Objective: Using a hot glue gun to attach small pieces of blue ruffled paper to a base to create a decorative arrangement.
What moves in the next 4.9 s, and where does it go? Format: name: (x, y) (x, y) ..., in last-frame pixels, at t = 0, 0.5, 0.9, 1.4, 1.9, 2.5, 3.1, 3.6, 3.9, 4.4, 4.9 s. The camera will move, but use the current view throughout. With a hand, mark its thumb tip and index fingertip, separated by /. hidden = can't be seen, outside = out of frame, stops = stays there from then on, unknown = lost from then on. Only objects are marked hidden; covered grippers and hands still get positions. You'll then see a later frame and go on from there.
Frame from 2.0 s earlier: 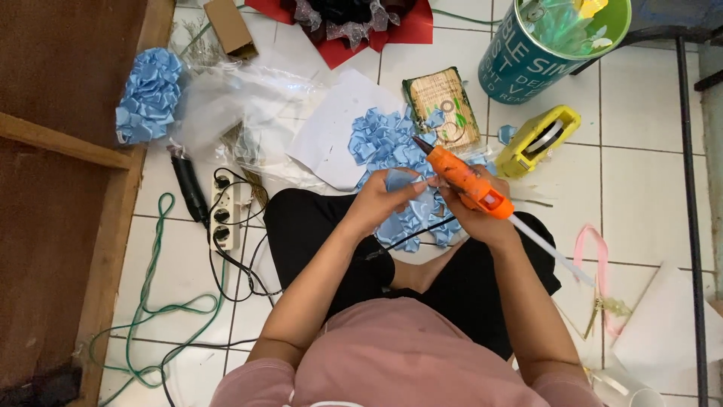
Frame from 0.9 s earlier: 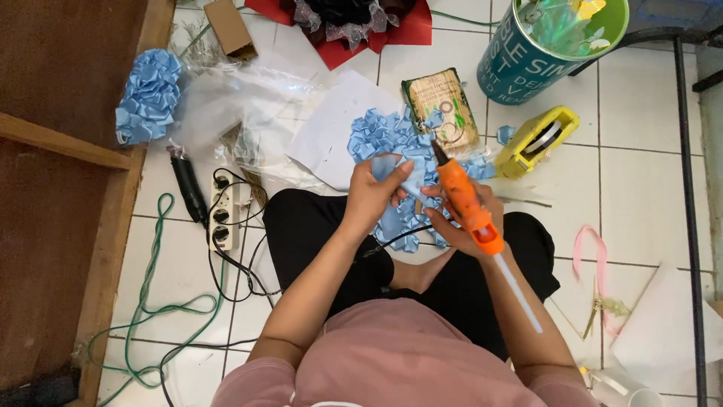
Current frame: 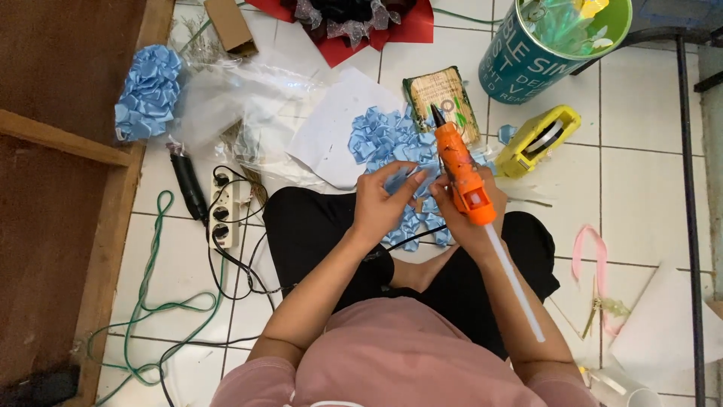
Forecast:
orange hot glue gun: (461, 172) (472, 150) (476, 149) (480, 148) (473, 151) (480, 151) (458, 160) (444, 172) (458, 165) (456, 166) (476, 163)
stack of flat blue ribbon strips: (394, 180) (397, 179) (386, 176) (396, 184) (396, 181) (394, 178) (382, 194) (388, 188) (383, 184) (390, 185) (389, 173)
blue ribbon petal piece: hidden hidden hidden hidden hidden hidden hidden hidden (413, 194) (415, 182) (429, 174)
left hand: (426, 175)/(427, 172) (425, 183)/(425, 179) (415, 168)/(414, 167) (430, 183)/(425, 185) (424, 179)/(427, 176) (424, 183)/(422, 177) (382, 178)/(394, 137) (366, 151)/(377, 131) (363, 153)/(377, 138) (379, 155)/(399, 136) (415, 171)/(414, 168)
right hand: (435, 185)/(450, 181) (436, 193)/(451, 170) (443, 183)/(455, 163) (443, 192)/(459, 166) (437, 197)/(453, 171) (441, 190)/(460, 170) (440, 193)/(453, 177) (413, 215)/(430, 193) (424, 203)/(445, 181) (425, 200)/(442, 184) (440, 189)/(458, 180)

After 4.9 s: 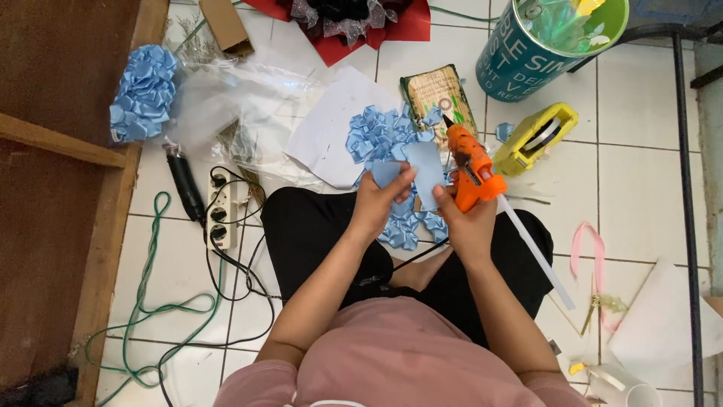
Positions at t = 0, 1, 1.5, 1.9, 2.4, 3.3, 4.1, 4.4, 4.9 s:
orange hot glue gun: (472, 162) (451, 202) (481, 184) (494, 151) (466, 180) (478, 151) (472, 151) (504, 150) (497, 159)
stack of flat blue ribbon strips: (385, 173) (377, 162) (377, 160) (403, 182) (402, 184) (398, 174) (405, 183) (401, 183) (396, 181)
blue ribbon petal piece: (426, 173) (409, 159) (409, 163) (437, 199) (426, 203) (429, 202) (422, 216) (441, 176) (439, 176)
left hand: (411, 171)/(411, 168) (392, 157)/(395, 155) (393, 157)/(394, 157) (426, 187)/(426, 184) (422, 179)/(420, 204) (423, 178)/(423, 177) (427, 199)/(424, 194) (406, 188)/(422, 171) (429, 185)/(423, 182)
right hand: (437, 189)/(455, 180) (443, 214)/(458, 219) (451, 205)/(464, 222) (451, 176)/(471, 168) (438, 182)/(462, 183) (437, 189)/(457, 169) (439, 195)/(454, 172) (455, 175)/(474, 162) (452, 180)/(467, 170)

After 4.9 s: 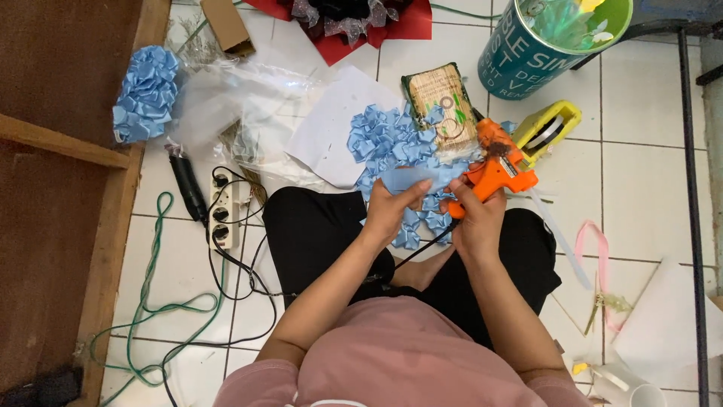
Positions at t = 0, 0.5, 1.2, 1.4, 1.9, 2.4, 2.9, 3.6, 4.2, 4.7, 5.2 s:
orange hot glue gun: (499, 158) (495, 161) (484, 155) (493, 157) (497, 173) (469, 187) (478, 181) (479, 146) (490, 156) (465, 201) (465, 203)
stack of flat blue ribbon strips: (398, 180) (400, 183) (408, 193) (407, 188) (407, 185) (406, 184) (406, 187) (408, 189) (394, 178) (382, 170) (373, 164)
blue ribbon petal piece: (441, 175) (426, 171) (434, 212) (437, 204) (434, 205) (427, 212) (432, 204) (431, 209) (424, 193) (407, 164) (404, 168)
left hand: (431, 184)/(424, 181) (437, 187)/(423, 190) (428, 208)/(430, 208) (424, 201)/(425, 210) (423, 197)/(420, 206) (422, 199)/(423, 204) (424, 197)/(417, 211) (431, 198)/(432, 199) (419, 183)/(420, 180) (400, 160)/(405, 162) (393, 156)/(397, 157)
right hand: (454, 179)/(469, 169) (448, 182)/(465, 172) (443, 194)/(452, 178) (448, 197)/(453, 191) (448, 197)/(453, 189) (446, 204)/(459, 182) (457, 204)/(455, 181) (447, 192)/(462, 167) (468, 176)/(473, 166) (456, 213)/(466, 209) (457, 217)/(467, 214)

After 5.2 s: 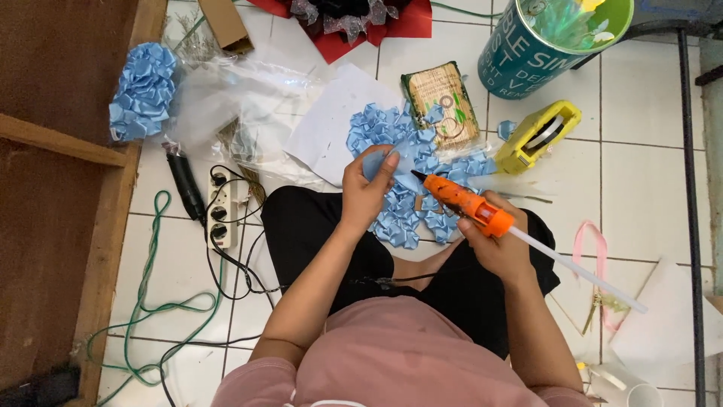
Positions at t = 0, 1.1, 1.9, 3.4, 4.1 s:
orange hot glue gun: (465, 203) (464, 192) (473, 152) (475, 152) (490, 148)
stack of flat blue ribbon strips: (374, 164) (401, 175) (411, 186) (402, 183) (395, 182)
blue ribbon petal piece: (406, 167) (423, 206) (435, 190) (436, 187) (437, 183)
left hand: (394, 156)/(398, 156) (424, 182)/(422, 186) (425, 185)/(432, 184) (426, 191)/(428, 184) (423, 180)/(418, 180)
right hand: (458, 217)/(468, 214) (444, 191)/(452, 173) (442, 190)/(450, 172) (442, 203)/(457, 174) (446, 186)/(465, 167)

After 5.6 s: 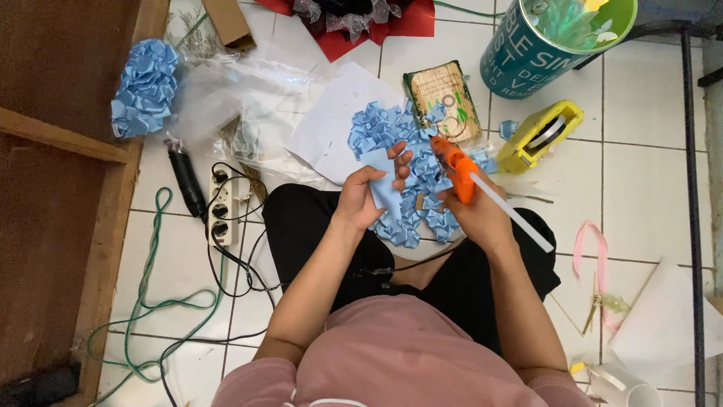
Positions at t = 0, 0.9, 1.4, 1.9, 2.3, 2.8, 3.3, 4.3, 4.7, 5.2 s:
orange hot glue gun: (455, 164) (485, 153) (481, 161) (449, 193) (449, 202) (473, 189) (494, 148) (482, 156) (478, 149) (478, 149)
stack of flat blue ribbon strips: (382, 181) (404, 200) (386, 169) (381, 166) (371, 160) (372, 159) (397, 175) stops
blue ribbon petal piece: hidden (432, 173) (421, 176) (413, 170) (405, 159) (405, 159) (432, 201) (422, 201) stops
left hand: (384, 176)/(403, 142) (390, 161)/(418, 161) (414, 168)/(408, 167) (406, 164)/(402, 168) (396, 155)/(393, 155) (393, 154)/(392, 155) (425, 178)/(425, 179) (422, 178)/(418, 177) (426, 181)/(420, 181) (429, 178)/(417, 182)
right hand: (441, 196)/(452, 181) (441, 178)/(460, 167) (456, 180)/(462, 174) (441, 205)/(459, 215) (442, 214)/(459, 223) (454, 208)/(465, 215) (445, 175)/(464, 163) (433, 188)/(455, 165) stops

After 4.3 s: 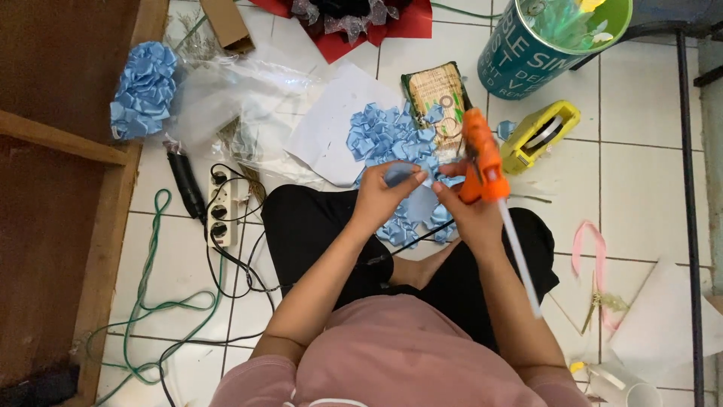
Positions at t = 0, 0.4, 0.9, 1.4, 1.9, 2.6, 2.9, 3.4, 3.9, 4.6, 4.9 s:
orange hot glue gun: (482, 155) (478, 148) (478, 149) (494, 151) (482, 198) (444, 162) (462, 159) (475, 147) (469, 143) (463, 147) (464, 145)
stack of flat blue ribbon strips: (398, 173) (397, 173) (399, 173) (391, 172) (384, 162) (393, 173) (390, 174) (387, 181) (389, 165) (406, 186) (409, 187)
blue ribbon petal piece: (423, 200) (425, 201) (425, 200) (428, 185) (419, 176) (423, 178) (424, 162) (423, 166) (427, 180) (427, 208) (427, 214)
left hand: (423, 178)/(419, 176) (427, 180)/(421, 180) (430, 177)/(418, 181) (417, 180)/(416, 178) (410, 172)/(408, 171) (417, 177)/(417, 176) (419, 178)/(415, 172) (422, 176)/(415, 180) (415, 168)/(415, 158) (428, 199)/(428, 193) (426, 201)/(426, 193)
right hand: (433, 187)/(456, 164) (435, 187)/(457, 166) (436, 186)/(456, 165) (448, 178)/(470, 162) (435, 198)/(444, 178) (436, 188)/(445, 167) (438, 181)/(459, 161) (430, 183)/(455, 160) (440, 196)/(455, 163) (443, 204)/(446, 180) (443, 195)/(447, 168)

